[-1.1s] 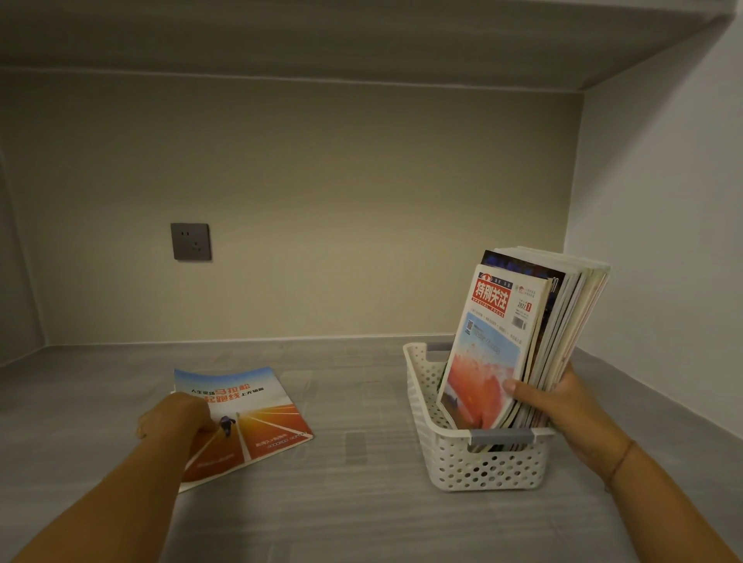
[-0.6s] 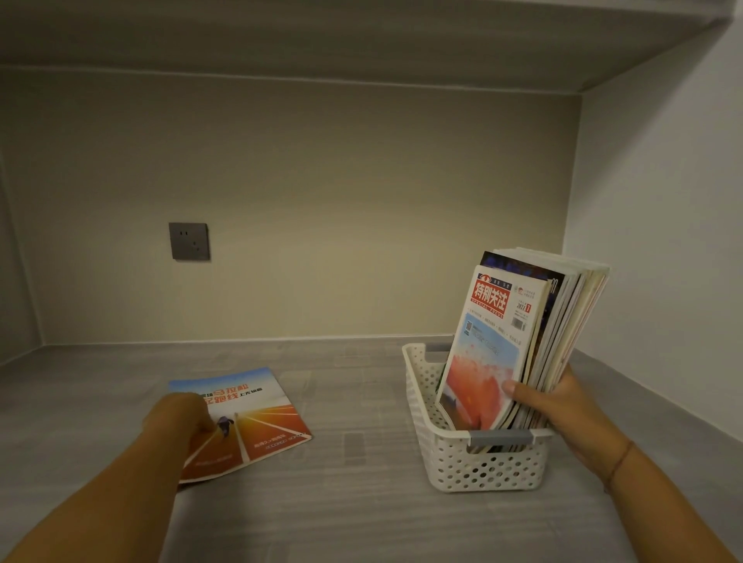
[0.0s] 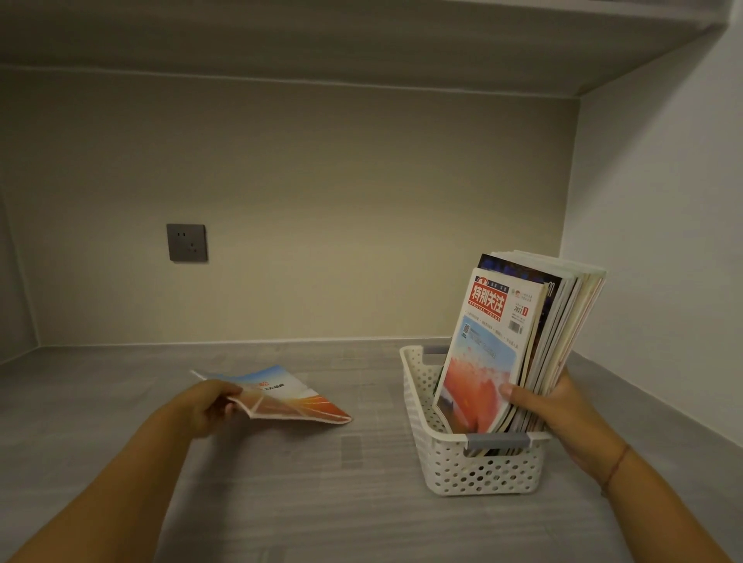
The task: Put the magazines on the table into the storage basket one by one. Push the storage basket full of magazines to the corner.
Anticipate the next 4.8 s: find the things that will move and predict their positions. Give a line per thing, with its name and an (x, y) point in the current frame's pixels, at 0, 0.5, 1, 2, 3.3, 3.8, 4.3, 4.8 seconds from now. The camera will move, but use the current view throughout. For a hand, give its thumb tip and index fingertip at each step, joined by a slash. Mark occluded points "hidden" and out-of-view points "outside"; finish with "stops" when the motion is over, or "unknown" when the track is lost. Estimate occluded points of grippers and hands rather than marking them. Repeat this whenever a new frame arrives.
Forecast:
thin magazine with orange-blue and pink covers: (274, 396) (377, 284) (464, 334) (481, 354) (596, 347) (647, 344) (675, 343) (678, 344)
white perforated storage basket: (470, 443) (470, 443) (470, 443) (471, 445) (575, 417) (625, 413) (654, 408) (657, 407)
thick bundle of magazines: (519, 351) (520, 351) (529, 351) (530, 354) (641, 346) (688, 343) (708, 338) (705, 339)
left hand: (232, 400)/(232, 403) (377, 282)/(386, 283) (482, 368)/(477, 334) (442, 396)/(438, 379) (552, 378)/(553, 375) (601, 375)/(585, 371) (633, 377)/(608, 378) (632, 373)/(601, 375)
right hand: (502, 390)/(511, 345) (503, 390)/(509, 346) (500, 391)/(507, 345) (484, 383)/(538, 339) (623, 370)/(655, 332) (679, 367)/(707, 334) (719, 367)/(736, 348) (729, 366)/outside

